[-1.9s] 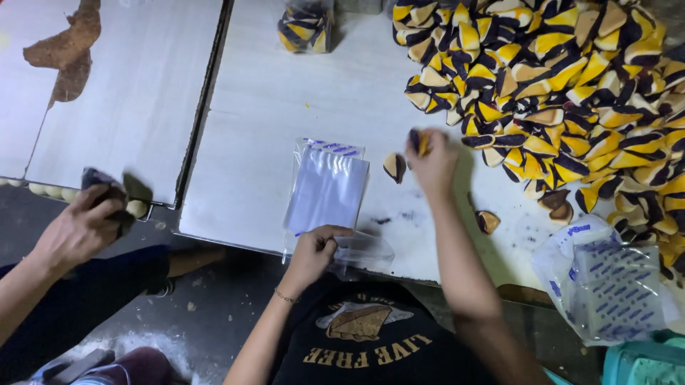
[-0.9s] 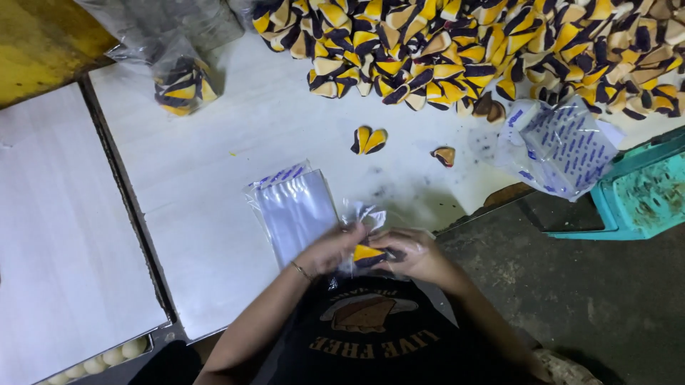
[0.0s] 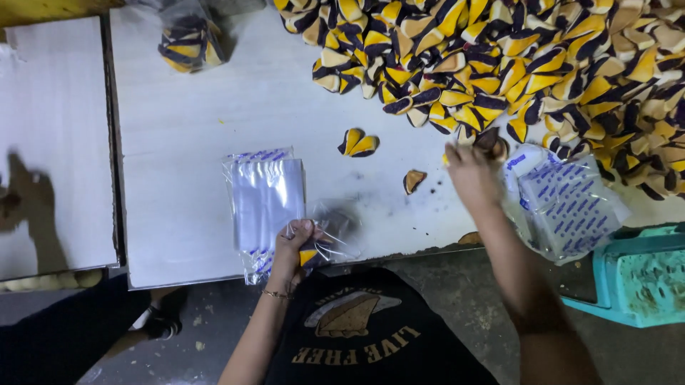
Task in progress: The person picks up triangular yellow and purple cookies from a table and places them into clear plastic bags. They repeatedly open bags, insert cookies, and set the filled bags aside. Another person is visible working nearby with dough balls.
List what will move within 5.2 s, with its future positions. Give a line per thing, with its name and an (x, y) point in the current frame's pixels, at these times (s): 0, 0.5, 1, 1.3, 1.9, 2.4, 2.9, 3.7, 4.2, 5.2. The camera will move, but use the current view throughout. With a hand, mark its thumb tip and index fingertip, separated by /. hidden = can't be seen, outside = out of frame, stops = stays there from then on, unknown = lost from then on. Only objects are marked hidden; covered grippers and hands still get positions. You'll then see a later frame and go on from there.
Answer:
clear plastic cookie bag: (324, 240) (320, 225) (328, 234) (286, 209) (309, 236) (315, 218) (237, 185) (190, 72) stops
clear plastic cookie bag: hidden hidden hidden hidden hidden hidden hidden hidden (362, 223) (308, 246)
yellow and purple cookie: (308, 256) (295, 244) (310, 251) (275, 228) (306, 256) (303, 242) (237, 204) hidden hidden hidden
yellow and purple cookie: (447, 159) (416, 182) (306, 215) (258, 197) (285, 227) (282, 212) (200, 185) hidden hidden hidden
yellow and purple cookie: hidden hidden hidden hidden hidden (440, 138) (440, 138) (440, 138) (440, 138) (431, 152)
left hand: (310, 222)/(310, 228) (303, 206)/(305, 212) (317, 219)/(317, 213) (278, 199)/(281, 198) (299, 222)/(296, 224) (296, 206)/(296, 200) (219, 170)/(227, 166) (251, 224)/(252, 229) (314, 215)/(317, 226) (283, 232)/(302, 228)
right hand: (449, 163)/(445, 145) (407, 180)/(424, 168) (315, 220)/(314, 205) (378, 142)/(386, 128) (422, 130)/(418, 119) (377, 164)/(388, 143) (238, 192)/(235, 162) (217, 144)/(213, 122) (347, 194)/(339, 189) (416, 149)/(435, 140)

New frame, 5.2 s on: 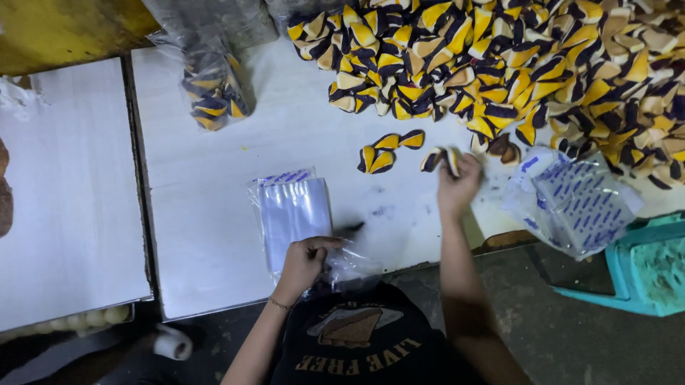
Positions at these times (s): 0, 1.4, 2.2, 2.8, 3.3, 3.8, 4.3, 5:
clear plastic cookie bag: (351, 263) (365, 224) (333, 239) (341, 236) (304, 230) (338, 252) (334, 250) (322, 236)
yellow and purple cookie: (453, 161) (357, 243) (320, 257) (329, 255) (303, 250) (338, 272) (334, 270) (315, 256)
yellow and purple cookie: hidden hidden (428, 158) (322, 220) (284, 224) (317, 250) (315, 245) (299, 229)
yellow and purple cookie: (412, 139) (412, 139) (412, 139) (412, 139) (405, 142) (424, 179) (439, 174) (438, 187)
left hand: (325, 251)/(344, 245) (360, 220)/(360, 224) (319, 225)/(320, 230) (333, 217)/(335, 218) (301, 220)/(300, 221) (332, 241)/(328, 244) (330, 239)/(323, 243) (317, 225)/(313, 229)
right hand: (439, 161)/(459, 150) (403, 188)/(402, 176) (432, 150)/(445, 144) (340, 223)/(341, 208) (400, 148)/(399, 139) (424, 183)/(424, 169) (437, 199)/(426, 190) (435, 199)/(437, 189)

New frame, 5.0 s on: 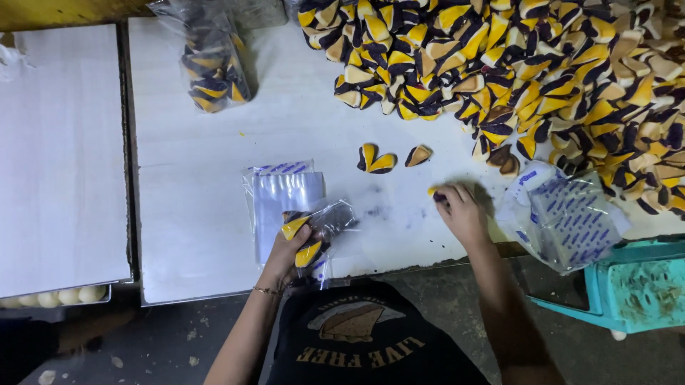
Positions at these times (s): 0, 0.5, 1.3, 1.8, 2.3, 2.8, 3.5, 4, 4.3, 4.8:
clear plastic cookie bag: (317, 233) (335, 239) (292, 205) (211, 108) (220, 110) stops
clear plastic cookie bag: hidden hidden hidden hidden (281, 218) (347, 244) (361, 248) (333, 254) (344, 230) (363, 241)
yellow and purple cookie: (308, 253) (334, 262) (308, 222) hidden hidden hidden hidden hidden hidden hidden
yellow and purple cookie: (294, 225) (317, 234) (275, 197) hidden hidden hidden hidden hidden hidden hidden
yellow and purple cookie: (437, 194) (421, 152) hidden hidden hidden hidden hidden hidden hidden hidden
yellow and purple cookie: hidden hidden hidden hidden hidden hidden (402, 147) (401, 158) (389, 163) hidden
yellow and purple cookie: hidden hidden hidden hidden hidden hidden hidden (417, 143) (391, 161) (358, 233)
left hand: (314, 222)/(308, 225) (335, 229)/(328, 229) (291, 182)/(292, 182) (230, 180)/(220, 168) (288, 228)/(287, 224) (332, 236)/(332, 241) (341, 245)/(351, 247) (309, 243)/(328, 243) (329, 210)/(338, 199) (381, 204)/(381, 203)
right hand: (433, 206)/(436, 195) (421, 169)/(424, 158) (311, 210)/(301, 199) (220, 90)/(219, 96) (277, 209)/(276, 192) (352, 198)/(349, 199) (398, 146)/(403, 135) (408, 141)/(426, 128) (381, 177)/(387, 158) (367, 242)/(367, 226)

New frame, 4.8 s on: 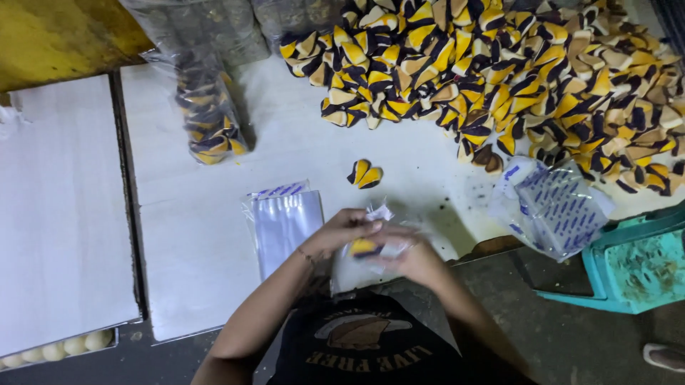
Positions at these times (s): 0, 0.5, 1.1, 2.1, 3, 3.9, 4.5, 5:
clear plastic cookie bag: (369, 255) (352, 228) (344, 258) (323, 231) (334, 244) (321, 241) (266, 225) (212, 166)
yellow and purple cookie: (364, 247) (351, 248) (339, 278) (301, 249) (340, 269) (324, 260) (276, 247) hidden
yellow and purple cookie: hidden hidden (418, 173) (408, 180) (315, 240) (302, 233) (252, 220) hidden
tan and purple cookie: hidden hidden hidden (412, 145) (410, 148) (412, 163) hidden hidden
left hand: (383, 217)/(382, 216) (352, 220)/(350, 223) (338, 248)/(338, 251) (300, 219)/(302, 224) (341, 237)/(329, 227) (323, 233)/(313, 223) (261, 217)/(269, 213) (217, 212)/(202, 209)
right hand: (374, 255)/(371, 239) (430, 110)/(447, 103) (464, 120)/(476, 117) (403, 194)/(408, 175) (408, 150)/(406, 135) (399, 167)/(411, 158) (265, 235)/(263, 230) (217, 153)/(216, 156)

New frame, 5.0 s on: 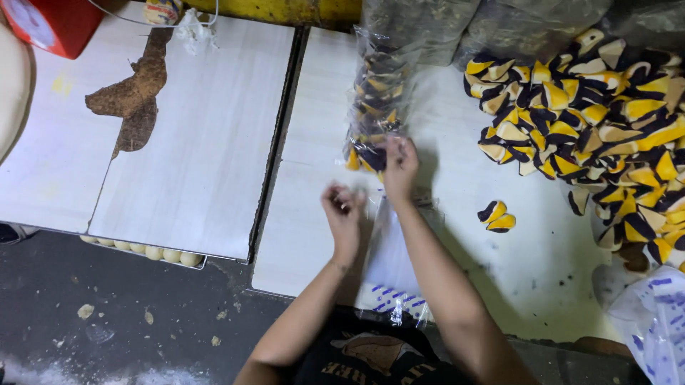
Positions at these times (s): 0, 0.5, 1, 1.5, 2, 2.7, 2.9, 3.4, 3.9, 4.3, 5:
clear plastic cookie bag: hidden (406, 252) (495, 292) (478, 303) (456, 301) (495, 271) (491, 305) (456, 278) (418, 302) (426, 284) (466, 273)
yellow and purple cookie: hidden hidden hidden (613, 194) (603, 203) (486, 252) (482, 305) (452, 293) (414, 314) (418, 294) (455, 288)
yellow and purple cookie: (501, 224) (501, 224) (501, 224) (501, 224) (501, 224) (501, 224) (501, 224) (501, 224) (494, 240) (503, 244) hidden
yellow and purple cookie: (492, 212) (492, 212) (492, 212) (492, 212) (492, 212) (492, 212) (492, 212) (492, 212) (492, 212) (489, 193) (446, 250)
left hand: (370, 201)/(351, 190) (411, 268)/(407, 266) (475, 281)/(468, 287) (455, 288)/(463, 282) (431, 277)/(444, 276) (540, 281)/(555, 270) (525, 273)/(518, 264) (463, 264)/(459, 266) (415, 279)/(411, 287) (425, 259)/(419, 266) (477, 254)/(459, 251)
right hand: (391, 144)/(387, 147) (411, 252)/(406, 228) (519, 262)/(519, 258) (606, 197)/(619, 196) (582, 199)/(600, 196) (490, 273)/(499, 248) (496, 307)/(503, 284) (521, 252)/(523, 238) (504, 241)/(513, 237) (487, 210)/(504, 197) (476, 258)/(492, 241)

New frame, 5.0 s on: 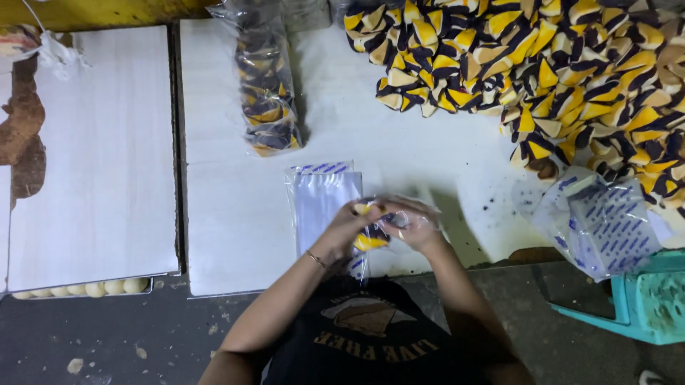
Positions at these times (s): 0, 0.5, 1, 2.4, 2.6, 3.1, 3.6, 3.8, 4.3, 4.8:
clear plastic cookie bag: (380, 225) (349, 224) (358, 270) (262, 232) (183, 214) (79, 12) (97, 0) (136, 32) (136, 32) (172, 43)
clear plastic cookie bag: hidden hidden hidden hidden hidden hidden hidden (320, 210) (334, 225) (339, 208)
yellow and purple cookie: (370, 242) (344, 246) (341, 288) (328, 234) (296, 214) hidden hidden hidden hidden hidden
yellow and purple cookie: (364, 209) (321, 213) (315, 257) (297, 203) (255, 186) hidden hidden hidden hidden hidden
tan and purple cookie: hidden hidden (440, 154) (329, 211) hidden hidden hidden hidden hidden hidden
left hand: (378, 204)/(372, 206) (342, 214)/(333, 212) (325, 253)/(329, 250) (320, 200)/(316, 191) (282, 179)/(287, 170) (272, 198)/(258, 193) (321, 240)/(326, 242) (317, 212)/(318, 208) (308, 201)/(310, 214) (153, 47)/(146, 47)
right hand: (385, 208)/(394, 188) (413, 117)/(414, 99) (443, 151)/(445, 139) (322, 215)/(322, 196) (296, 209)/(294, 189) (252, 0)/outside (247, 24)/(243, 2) (310, 185)/(307, 165) (354, 195)/(374, 208) (379, 199)/(385, 184)

